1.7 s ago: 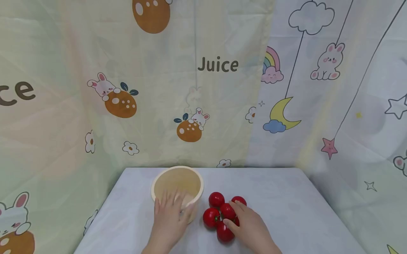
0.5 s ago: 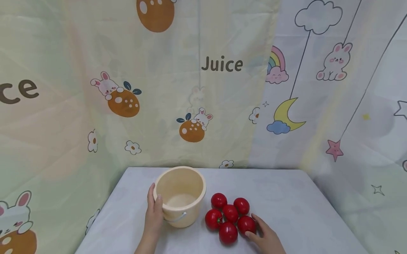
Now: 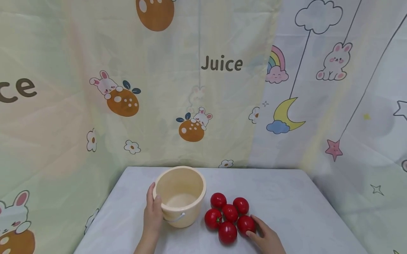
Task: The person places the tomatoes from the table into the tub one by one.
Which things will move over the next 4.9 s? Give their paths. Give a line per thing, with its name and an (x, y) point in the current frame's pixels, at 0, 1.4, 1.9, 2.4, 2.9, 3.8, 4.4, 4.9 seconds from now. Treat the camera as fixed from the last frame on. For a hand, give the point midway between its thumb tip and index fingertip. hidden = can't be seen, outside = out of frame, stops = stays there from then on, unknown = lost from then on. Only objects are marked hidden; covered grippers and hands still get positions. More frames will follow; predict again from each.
red tomato: (246, 225) (247, 223) (243, 205) (235, 193) (220, 182) (193, 180) (177, 181) (172, 190)
right hand: (250, 226) (251, 224) (249, 205) (242, 193) (228, 183) (199, 180) (182, 181) (175, 191)

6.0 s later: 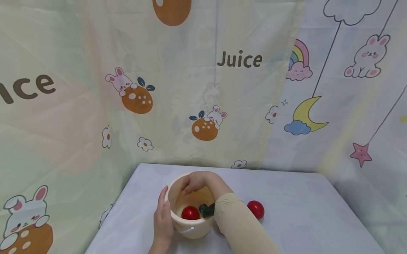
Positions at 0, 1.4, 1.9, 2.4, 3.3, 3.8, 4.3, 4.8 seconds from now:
red tomato: (255, 210) (255, 210) (255, 210) (255, 210) (257, 209) (257, 209) (257, 208) (258, 200)
right hand: (183, 194) (207, 178) (229, 184) (251, 198) (256, 208) (257, 208) (257, 207) (259, 198)

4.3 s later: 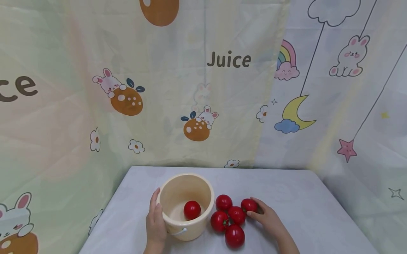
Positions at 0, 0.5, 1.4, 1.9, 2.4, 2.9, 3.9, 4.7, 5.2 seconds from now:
red tomato: (249, 206) (249, 197) (242, 180) (233, 174) (218, 177) (204, 180) (191, 187) (181, 196) (183, 199)
right hand: (250, 205) (251, 196) (244, 180) (234, 173) (219, 177) (206, 180) (190, 188) (181, 199) (182, 202)

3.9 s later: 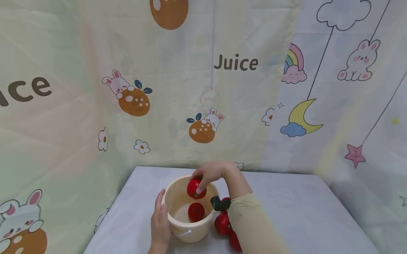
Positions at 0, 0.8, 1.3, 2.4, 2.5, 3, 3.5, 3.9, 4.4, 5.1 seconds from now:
red tomato: (196, 188) (187, 197) (188, 201) (193, 220) stops
right hand: (195, 190) (186, 200) (187, 203) (188, 188) (190, 187) (211, 183) (231, 193) (242, 205) (244, 215) (243, 219)

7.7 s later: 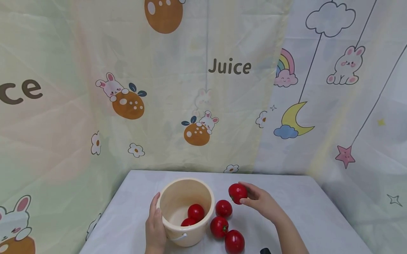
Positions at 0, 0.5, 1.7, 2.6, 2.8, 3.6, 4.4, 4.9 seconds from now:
red tomato: (238, 193) (236, 182) (212, 178) (193, 185) (191, 187) (184, 198) (184, 206) (175, 220)
right hand: (241, 193) (239, 183) (215, 177) (194, 185) (191, 188) (184, 200) (185, 205) (180, 199)

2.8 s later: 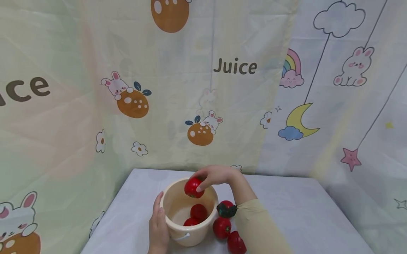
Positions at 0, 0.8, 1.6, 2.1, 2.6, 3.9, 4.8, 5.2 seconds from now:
red tomato: (195, 187) (188, 198) (187, 206) (179, 219) stops
right hand: (194, 188) (187, 199) (188, 205) (184, 199) (185, 194) (236, 205) (239, 236) (240, 239)

